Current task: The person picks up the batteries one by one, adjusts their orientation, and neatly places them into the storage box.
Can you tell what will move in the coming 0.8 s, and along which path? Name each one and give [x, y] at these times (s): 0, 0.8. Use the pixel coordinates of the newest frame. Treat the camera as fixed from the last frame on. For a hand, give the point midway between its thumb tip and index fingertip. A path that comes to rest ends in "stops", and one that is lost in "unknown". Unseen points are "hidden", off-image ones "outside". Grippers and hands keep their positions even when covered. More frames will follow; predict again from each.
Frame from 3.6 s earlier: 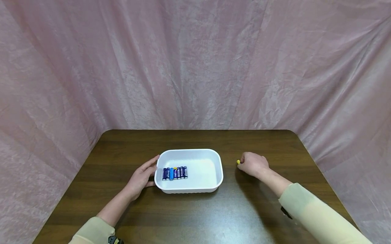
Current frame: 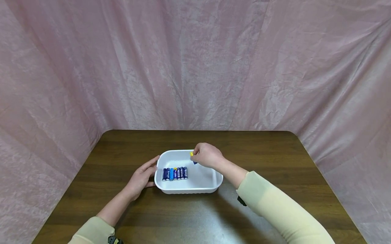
blue and yellow battery: [194, 158] [191, 167]
right hand: [192, 157] [190, 169]

